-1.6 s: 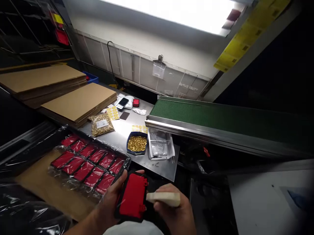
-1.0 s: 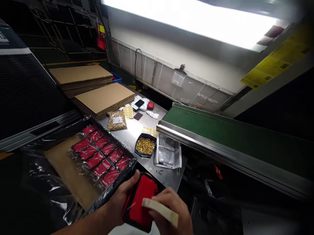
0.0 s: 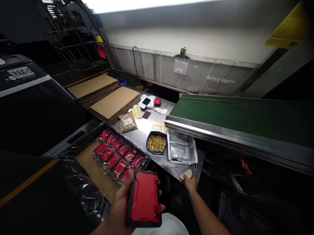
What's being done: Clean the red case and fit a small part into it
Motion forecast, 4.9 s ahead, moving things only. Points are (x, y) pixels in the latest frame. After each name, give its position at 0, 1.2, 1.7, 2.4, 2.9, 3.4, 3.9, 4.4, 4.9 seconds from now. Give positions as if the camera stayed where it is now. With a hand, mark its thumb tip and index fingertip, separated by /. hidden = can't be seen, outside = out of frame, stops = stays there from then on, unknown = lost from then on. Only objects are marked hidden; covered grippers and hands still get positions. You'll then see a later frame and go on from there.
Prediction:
red case with black trim: (145, 198) (160, 202) (162, 195) (164, 217) (159, 211) (146, 203) (128, 204) (128, 206) (133, 206)
small metal clipper: (174, 168) (174, 168) (174, 168) (174, 168) (174, 168) (174, 168) (176, 165) (167, 166) (135, 192)
left hand: (134, 170)/(156, 179) (151, 208)/(170, 175) outside/(166, 169) outside/(164, 186) outside/(156, 180) (129, 179)/(152, 175) (109, 187)/(127, 181) (112, 182)/(128, 177) (118, 179)/(137, 173)
right hand: (185, 172)/(186, 175) (167, 201)/(166, 184) (177, 198)/(173, 182) (192, 197)/(175, 195) (176, 205)/(174, 180) (165, 195)/(140, 211) (176, 167)/(176, 165) (167, 168)/(167, 167) (136, 198)/(135, 197)

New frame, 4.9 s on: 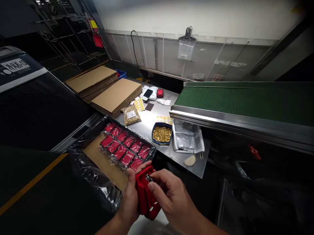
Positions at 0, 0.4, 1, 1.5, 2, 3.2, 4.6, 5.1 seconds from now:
red case with black trim: (148, 192) (149, 195) (151, 199) (153, 199) (155, 201) (158, 206) (156, 205) (158, 202)
small metal clipper: (149, 178) (144, 184) (144, 187) (148, 187) (152, 180) (151, 181) (146, 183) (160, 172)
left hand: (130, 167)/(147, 161) (130, 169)/(151, 164) (133, 171)/(155, 167) (136, 171)/(156, 166) (140, 166)/(158, 166) (148, 167)/(167, 181) (148, 167)/(160, 183) (148, 166)/(161, 177)
right hand: (151, 184)/(149, 183) (149, 184)/(146, 190) (150, 187)/(147, 190) (153, 188)/(149, 190) (158, 183)/(153, 177) (157, 187)/(153, 177) (156, 184)/(150, 179) (167, 180)/(163, 172)

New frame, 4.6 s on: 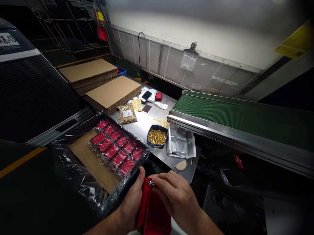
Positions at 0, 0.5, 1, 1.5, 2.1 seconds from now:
red case with black trim: (154, 208) (156, 204) (160, 195) (169, 194) (167, 185)
small metal clipper: (151, 183) (165, 174) (175, 190) (176, 167) (184, 166)
left hand: (146, 168)/(159, 185) (147, 168)/(160, 179) (145, 165)/(159, 171) (163, 190)/(168, 175) (161, 194)/(157, 176)
right hand: (157, 186)/(151, 181) (168, 182)/(165, 174) (175, 190)/(171, 186) (179, 166)/(176, 175) (188, 164)/(181, 167)

